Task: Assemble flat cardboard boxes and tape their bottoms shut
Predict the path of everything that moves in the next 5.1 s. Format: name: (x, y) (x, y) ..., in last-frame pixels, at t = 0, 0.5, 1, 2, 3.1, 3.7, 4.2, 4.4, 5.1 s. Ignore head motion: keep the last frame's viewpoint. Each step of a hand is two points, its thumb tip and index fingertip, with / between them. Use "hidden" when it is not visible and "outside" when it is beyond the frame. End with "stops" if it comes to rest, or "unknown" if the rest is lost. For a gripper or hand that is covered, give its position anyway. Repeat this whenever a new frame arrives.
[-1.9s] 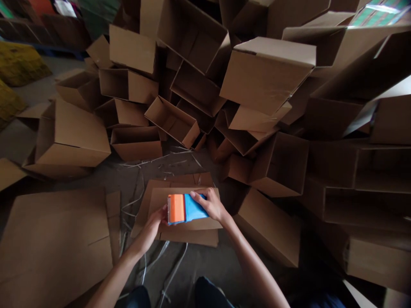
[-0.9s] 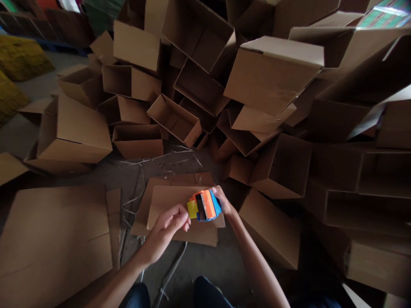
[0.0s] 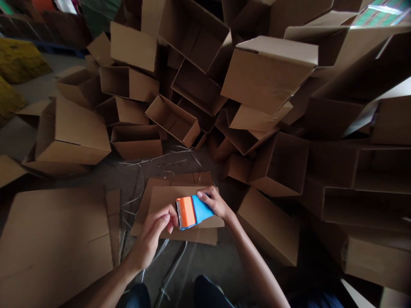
left hand: (169, 213)/(174, 230) (169, 212)/(169, 229) (178, 221)/(169, 230) (172, 217)/(164, 227) (171, 211)/(165, 226) (171, 216)/(165, 227) (170, 216)/(162, 227) (168, 215)/(161, 226) (167, 209)/(156, 221)

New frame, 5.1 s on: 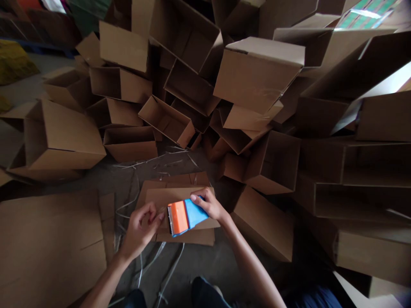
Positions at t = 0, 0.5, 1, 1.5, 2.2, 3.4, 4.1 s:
blue and orange tape dispenser: (187, 215) (187, 215) (187, 215) (187, 215) (186, 216) (177, 210) (190, 204)
left hand: (161, 213)/(150, 224) (166, 215)/(158, 228) (166, 213)/(158, 226) (165, 214)/(159, 227) (162, 212)/(155, 226) (148, 204)/(142, 216) (126, 202)/(118, 213)
right hand: (189, 196)/(203, 204) (189, 196)/(203, 204) (189, 196)/(203, 204) (189, 197)/(202, 205) (189, 199)/(197, 208) (186, 229)/(184, 200) (199, 222)/(197, 196)

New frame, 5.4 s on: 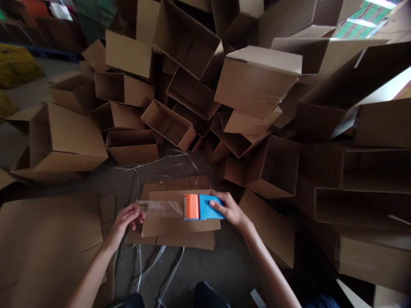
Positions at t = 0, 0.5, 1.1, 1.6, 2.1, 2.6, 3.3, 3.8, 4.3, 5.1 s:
blue and orange tape dispenser: (204, 207) (206, 207) (206, 206) (207, 208) (201, 207) (192, 207) (189, 207) stops
left hand: (140, 211)/(137, 216) (151, 208)/(139, 214) (153, 206)/(140, 213) (148, 211)/(136, 217) (135, 215)/(129, 222) (130, 209)/(122, 220) (130, 209)/(124, 219) (133, 209)/(127, 219) unknown
right hand: (209, 201)/(209, 206) (210, 201)/(214, 207) (211, 199)/(215, 207) (211, 202)/(217, 209) (205, 201)/(213, 207) (195, 203)/(208, 207) (191, 202)/(205, 207) stops

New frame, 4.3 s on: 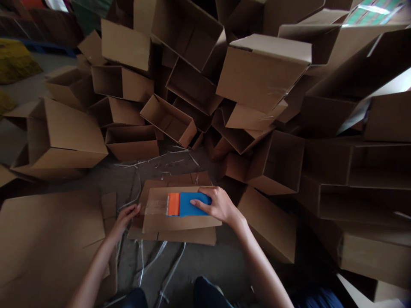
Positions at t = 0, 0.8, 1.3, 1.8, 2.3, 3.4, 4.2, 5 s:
blue and orange tape dispenser: (189, 204) (189, 203) (188, 204) (188, 204) (189, 205) (187, 207) (194, 208) (223, 205)
right hand: (192, 200)/(207, 204) (192, 199)/(205, 204) (192, 199)/(207, 204) (192, 199)/(207, 204) (192, 200)/(207, 204) (190, 201)/(201, 205) (195, 203)/(206, 206) (224, 200)/(234, 204)

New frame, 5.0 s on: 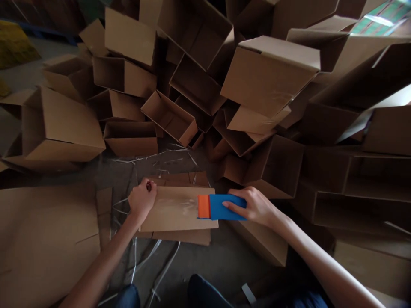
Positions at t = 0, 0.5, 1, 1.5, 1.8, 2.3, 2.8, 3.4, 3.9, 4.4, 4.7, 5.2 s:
blue and orange tape dispenser: (222, 207) (263, 208) (266, 206) (270, 208) (270, 208) (272, 208) (262, 205) (255, 208) (250, 206) (238, 205) (235, 207) (230, 211)
left hand: (152, 183)/(151, 185) (153, 182)/(152, 185) (153, 182)/(152, 185) (153, 183)/(152, 185) (153, 183)/(152, 185) (153, 183)/(152, 185) (153, 182)/(152, 185) (153, 182)/(153, 185) (153, 182)/(153, 185) (153, 182)/(153, 185) (156, 180)/(156, 182) (168, 181)/(164, 185)
right hand: (224, 203)/(233, 206) (264, 209)/(271, 207) (267, 208)/(276, 207) (270, 207)/(277, 206) (270, 208)/(277, 206) (272, 208)/(281, 208) (261, 205)/(270, 205) (255, 208)/(261, 206) (249, 206)/(254, 204) (238, 204)/(244, 204) (235, 206)/(241, 206) (229, 208)/(235, 210)

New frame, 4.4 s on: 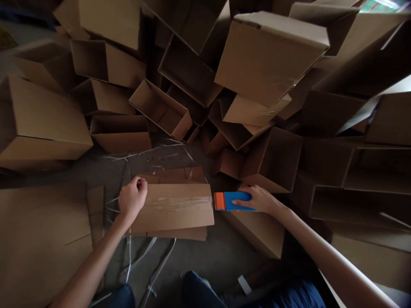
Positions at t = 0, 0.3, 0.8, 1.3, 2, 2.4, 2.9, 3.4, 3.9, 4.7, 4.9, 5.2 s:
blue and orange tape dispenser: (234, 201) (231, 203) (225, 208) (239, 206) (257, 206) (251, 204) (249, 205) (226, 207) (220, 209) (217, 202) (226, 193) (261, 210)
left hand: (143, 180)/(144, 183) (146, 178)/(146, 181) (159, 179)/(156, 182) (159, 180)/(157, 185) (159, 179)/(156, 184) (159, 179)/(156, 184) (160, 179)/(156, 185) (160, 180)/(156, 186) (160, 180)/(157, 185) stops
right hand: (233, 200)/(240, 200) (230, 202)/(236, 202) (224, 205)/(230, 207) (240, 196)/(251, 206) (256, 196)/(263, 206) (251, 200)/(260, 206) (249, 202)/(258, 206) (225, 204)/(236, 207) (220, 216)/(225, 208) (210, 209)/(214, 202) (227, 201)/(231, 199) (257, 216)/(261, 212)

